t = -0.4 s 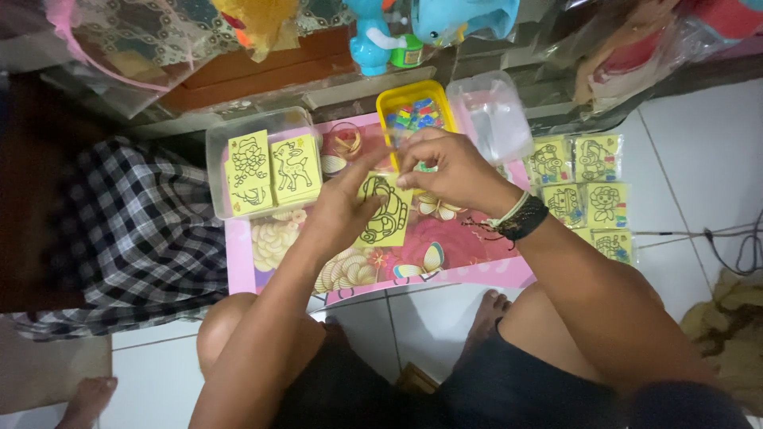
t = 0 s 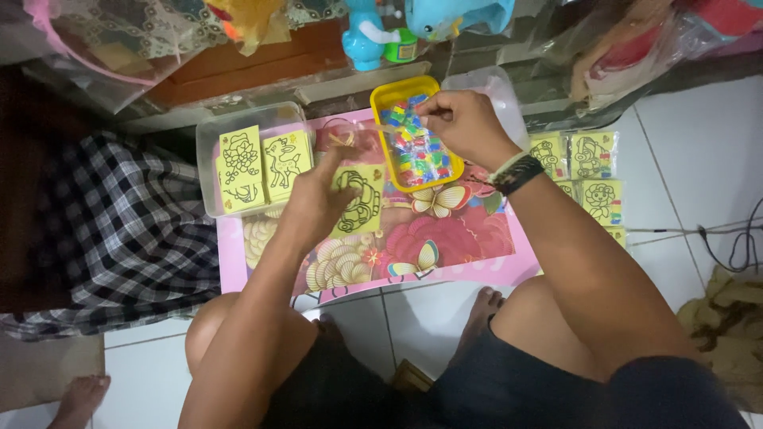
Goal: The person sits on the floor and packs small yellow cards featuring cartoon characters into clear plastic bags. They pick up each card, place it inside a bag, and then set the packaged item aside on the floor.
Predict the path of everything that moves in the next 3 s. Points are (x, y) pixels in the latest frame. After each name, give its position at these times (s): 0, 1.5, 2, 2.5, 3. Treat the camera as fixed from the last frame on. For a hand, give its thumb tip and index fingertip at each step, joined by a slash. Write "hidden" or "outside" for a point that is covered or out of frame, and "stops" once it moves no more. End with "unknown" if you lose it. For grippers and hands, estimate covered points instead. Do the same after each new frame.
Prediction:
yellow cartoon car card in clear bag: (356, 199) (353, 195) (355, 201) (362, 200) (371, 208)
small colorful plastic pieces: hidden (437, 99) (420, 115) (404, 129) (402, 154)
left hand: (360, 198)/(362, 160) (355, 194)/(356, 156) (353, 200)/(355, 161) (365, 199)/(372, 163) (372, 205)/(379, 169)
right hand: (422, 123)/(416, 117) (421, 105)/(420, 92) (419, 128)/(427, 123) (402, 130)/(400, 128) (396, 166)/(394, 163)

